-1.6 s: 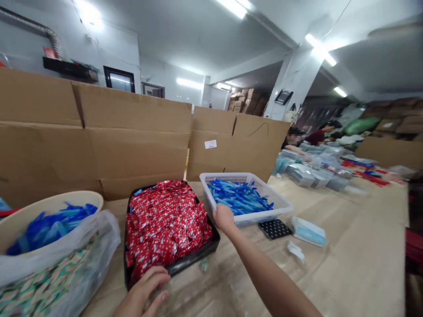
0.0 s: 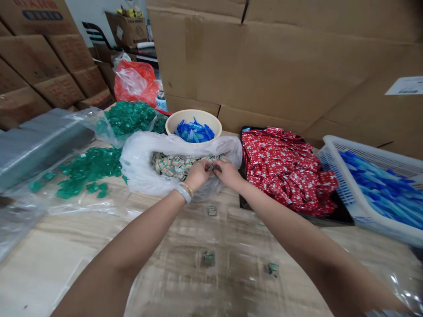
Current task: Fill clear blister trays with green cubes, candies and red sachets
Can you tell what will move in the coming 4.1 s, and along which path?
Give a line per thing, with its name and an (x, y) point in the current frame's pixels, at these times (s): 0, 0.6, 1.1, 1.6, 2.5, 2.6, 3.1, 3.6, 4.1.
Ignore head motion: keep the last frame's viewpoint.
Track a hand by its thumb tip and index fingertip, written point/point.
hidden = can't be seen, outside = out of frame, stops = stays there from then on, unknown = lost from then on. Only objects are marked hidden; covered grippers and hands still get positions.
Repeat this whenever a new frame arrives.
left hand: (212, 171)/(212, 168) (208, 166)/(208, 164) (203, 168)/(206, 164) stops
right hand: (216, 170)/(212, 167) (212, 169)/(209, 168) (211, 170)/(208, 169) (211, 171)/(207, 163) (211, 170)/(207, 170) (211, 170)/(207, 168) (212, 167)/(208, 165) (212, 165)/(209, 165) (208, 166)/(206, 166)

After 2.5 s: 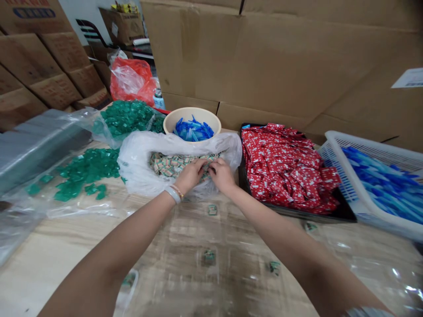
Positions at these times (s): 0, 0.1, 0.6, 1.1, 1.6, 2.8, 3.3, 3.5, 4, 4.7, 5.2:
small stack of green-and-beige wrapped candies: (206, 166) (206, 168) (207, 167) (207, 166) (204, 166) (269, 184) outside outside outside outside outside
left hand: (203, 170)/(210, 162) (203, 170)/(210, 163) (203, 170)/(210, 165) (202, 170)/(209, 166) (201, 170)/(206, 170) (219, 184)/(215, 167) outside outside outside (310, 271)/(309, 250) (206, 179)/(203, 173)
right hand: (210, 169)/(207, 170) (210, 169)/(206, 168) (212, 167)/(208, 164) (211, 164)/(208, 164) (207, 166)/(205, 166) (273, 193)/(276, 193) outside outside outside outside (208, 163)/(206, 161)

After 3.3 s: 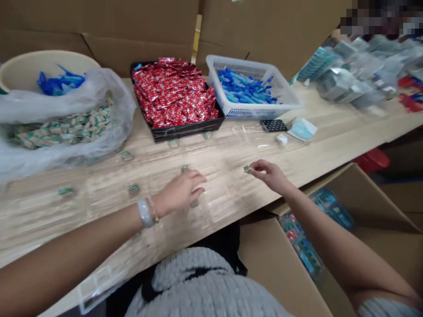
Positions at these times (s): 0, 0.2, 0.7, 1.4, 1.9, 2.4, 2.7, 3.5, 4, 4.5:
small stack of green-and-beige wrapped candies: (248, 169) (235, 183) (234, 186) stops
left hand: (204, 188)/(207, 184) (227, 197)/(228, 196) (234, 201)/(236, 185) (183, 154)/(186, 144) (102, 134)/(99, 130) (91, 131)/(93, 135) (89, 130)/(94, 131) (87, 125)/(98, 122) (95, 124)/(102, 124) (93, 125)/(95, 113)
right hand: (247, 171)/(247, 170) (239, 184)/(236, 184) (241, 185)/(238, 185) (226, 160)/(225, 163) (98, 118)/(97, 118) (98, 127)/(103, 127) (98, 127)/(101, 127) (102, 123)/(94, 120) (105, 121)/(106, 123) (105, 122)/(101, 120)

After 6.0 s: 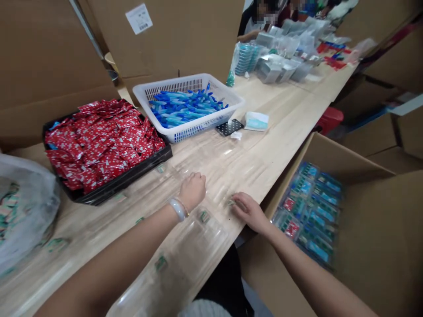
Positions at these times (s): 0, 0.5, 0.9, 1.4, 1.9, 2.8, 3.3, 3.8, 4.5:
small stack of green-and-beige wrapped candies: (231, 203) (236, 217) (227, 164) (191, 145) (189, 149) (187, 156) stops
left hand: (202, 187)/(205, 186) (206, 194)/(209, 190) (198, 177)/(200, 174) (191, 169)/(189, 166) (196, 160)/(193, 149) outside outside outside outside
right hand: (236, 207)/(232, 204) (238, 222)/(237, 218) (225, 169)/(223, 166) (195, 148)/(191, 147) (195, 149)/(192, 149) outside/(12, 213) (6, 216)/(12, 213) outside outside

